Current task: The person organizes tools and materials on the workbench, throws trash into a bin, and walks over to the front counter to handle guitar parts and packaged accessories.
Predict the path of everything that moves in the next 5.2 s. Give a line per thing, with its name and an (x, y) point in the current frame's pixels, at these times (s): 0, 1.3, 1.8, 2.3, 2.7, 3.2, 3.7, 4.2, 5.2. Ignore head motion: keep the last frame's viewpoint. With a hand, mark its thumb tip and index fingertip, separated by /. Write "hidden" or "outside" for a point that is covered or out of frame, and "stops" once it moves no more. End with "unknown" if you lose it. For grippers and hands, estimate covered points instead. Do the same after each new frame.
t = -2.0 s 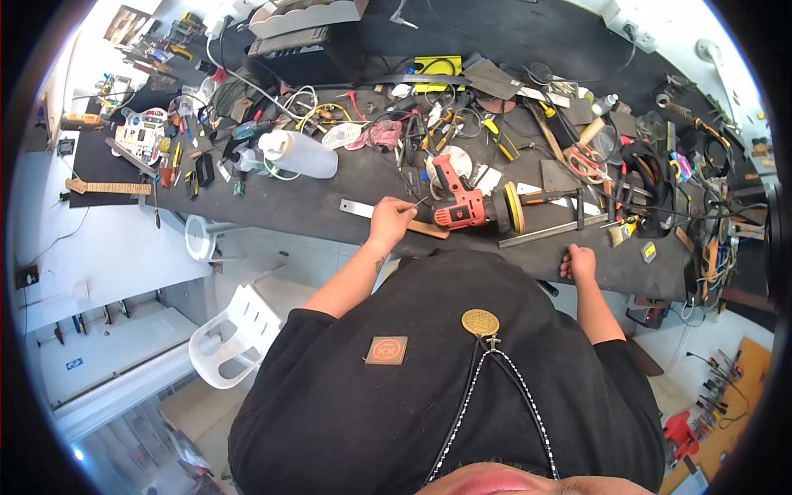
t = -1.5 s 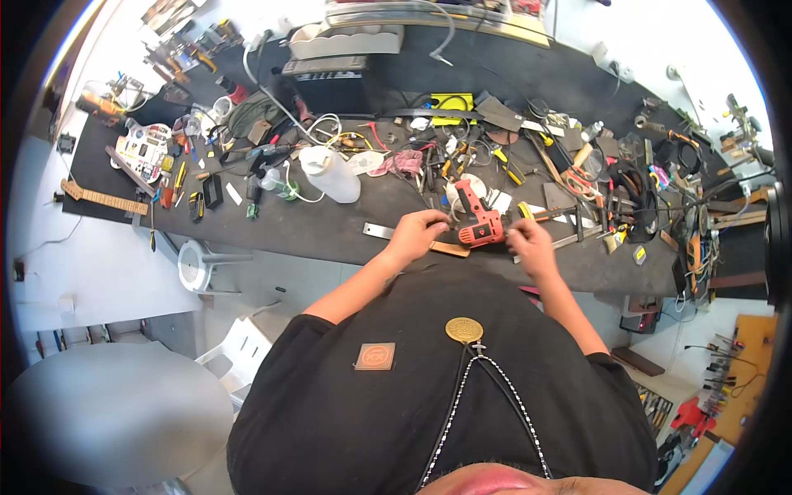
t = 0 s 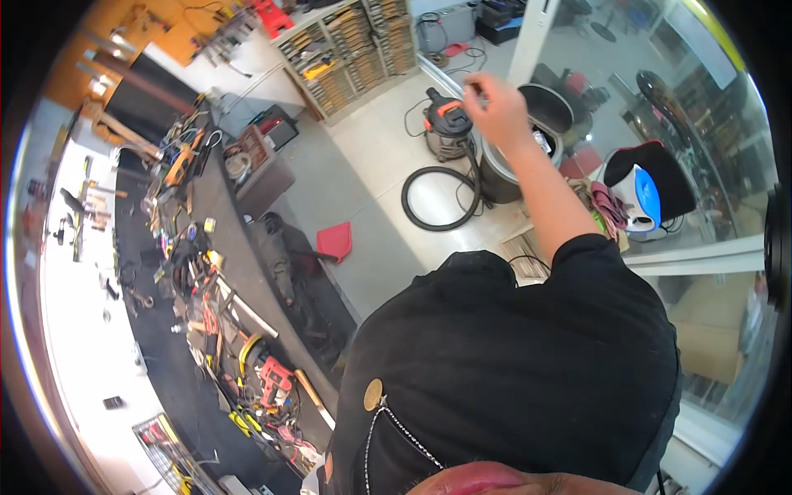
left hand: (363, 365)/(363, 370) (442, 393)/(443, 396) (530, 421)/(532, 421) (514, 434)/(516, 432) (476, 471)/(482, 470) outside outside outside outside
right hand: (468, 89)/(470, 81) (424, 246)/(427, 241) (387, 372)/(387, 369) (377, 389)/(379, 384) (359, 435)/(361, 425) (362, 420)/(360, 410) (389, 469)/(376, 442) (390, 483)/(362, 461) (391, 482)/(367, 457)

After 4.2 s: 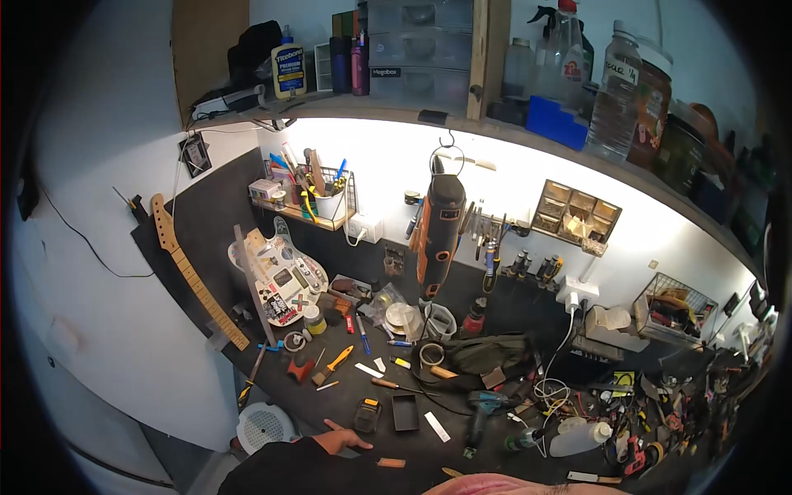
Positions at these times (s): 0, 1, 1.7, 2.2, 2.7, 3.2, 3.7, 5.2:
black and yellow battery pack: (368, 415) (368, 415) (368, 415) (368, 415) (368, 415) (356, 400) (358, 404) (407, 95)
left hand: (371, 448)/(348, 442) (375, 445)/(350, 441) (371, 446)/(350, 438) (373, 447)/(357, 440) (360, 427)/(343, 404) (362, 414)/(347, 395) (366, 415)/(353, 391) (395, 97)/(399, 77)
right hand: (499, 467)/(538, 467) (504, 474)/(545, 484) stops

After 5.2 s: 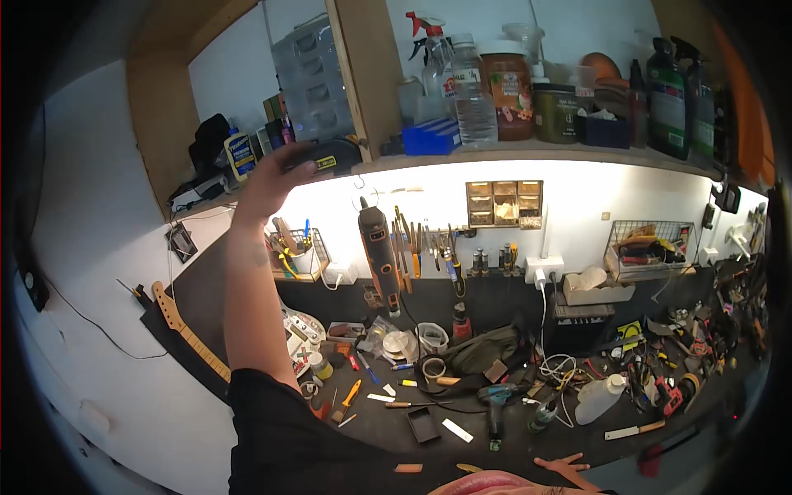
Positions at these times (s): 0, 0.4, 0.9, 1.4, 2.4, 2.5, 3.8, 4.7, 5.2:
left hand: (313, 164)/(315, 147) (297, 186)/(287, 168) (393, 457)/(387, 435) (405, 478)/(390, 444) (401, 479)/(389, 445) (401, 479)/(389, 445) (403, 477)/(390, 445) (444, 479)/(443, 447) outside/(602, 489)
right hand: (535, 458)/(582, 456) (532, 462)/(567, 459) (531, 462)/(570, 456) (533, 463)/(573, 457) (531, 466)/(579, 455) (531, 465)/(578, 456) (533, 466)/(572, 462) (551, 480)/(570, 469) unknown

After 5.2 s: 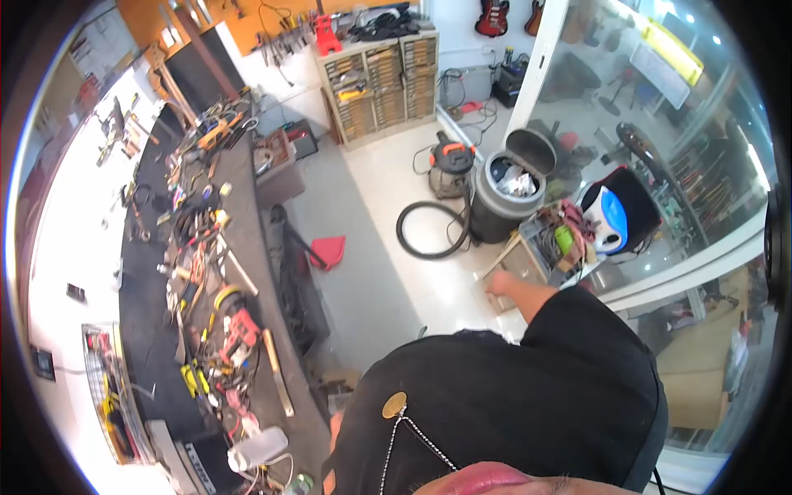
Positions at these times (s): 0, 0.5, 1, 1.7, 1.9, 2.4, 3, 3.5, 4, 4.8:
left hand: (362, 410)/(345, 403) (316, 305)/(312, 307) (293, 171)/(293, 172) (352, 83)/(350, 86) (376, 60)/(376, 63) (442, 43)/(442, 47) (472, 59)/(470, 60) (537, 61)/(535, 61) (574, 81)/(571, 81) (660, 145)/(659, 144)
right hand: (486, 294)/(494, 294) (468, 298)/(470, 296) (429, 194)/(435, 201) (428, 104)/(433, 109) (438, 103)/(438, 105) (453, 123)/(455, 127) (504, 90)/(501, 94) (556, 114)/(555, 121) (602, 133)/(600, 138) (623, 165)/(620, 167)

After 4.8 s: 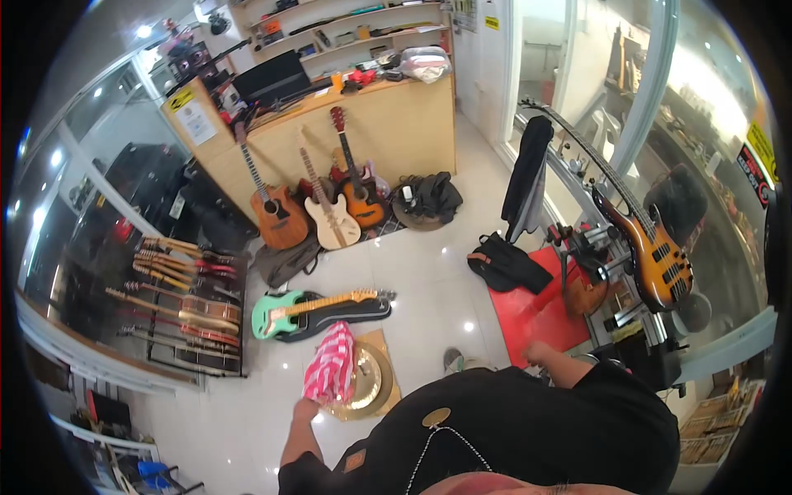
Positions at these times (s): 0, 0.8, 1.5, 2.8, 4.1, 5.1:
left hand: (321, 403)/(314, 407) (360, 264)/(360, 270) (435, 118)/(434, 122) (437, 46)/(431, 47) (419, 53)/(420, 56) (418, 57)/(418, 56)
right hand: (522, 365)/(527, 364) (485, 220)/(489, 224) (476, 126)/(478, 131) (496, 95)/(497, 98) (429, 65)/(430, 66) (421, 47)/(421, 45)

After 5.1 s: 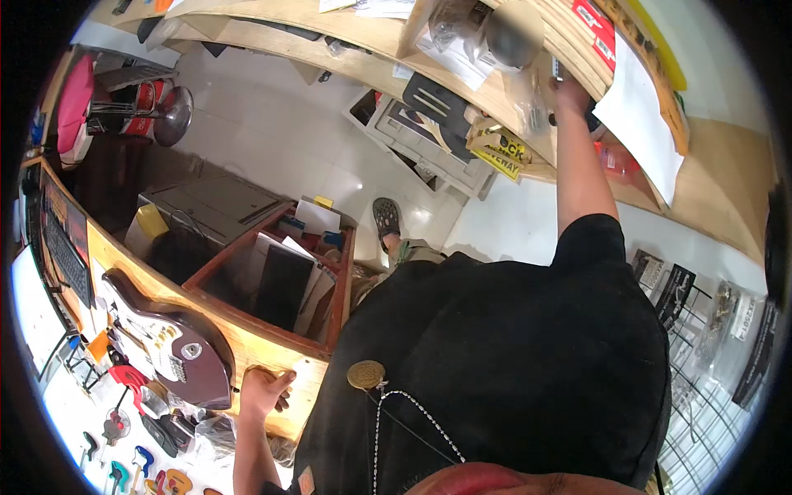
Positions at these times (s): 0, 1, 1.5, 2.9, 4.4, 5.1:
small clear accessory packet: (558, 71) (526, 53) hidden hidden hidden hidden
right hand: (563, 68)/(570, 64) (539, 58)/(544, 62) (553, 90)/(563, 95) (548, 82)/(556, 80) (438, 129)/(445, 102) (551, 55)/(558, 50)

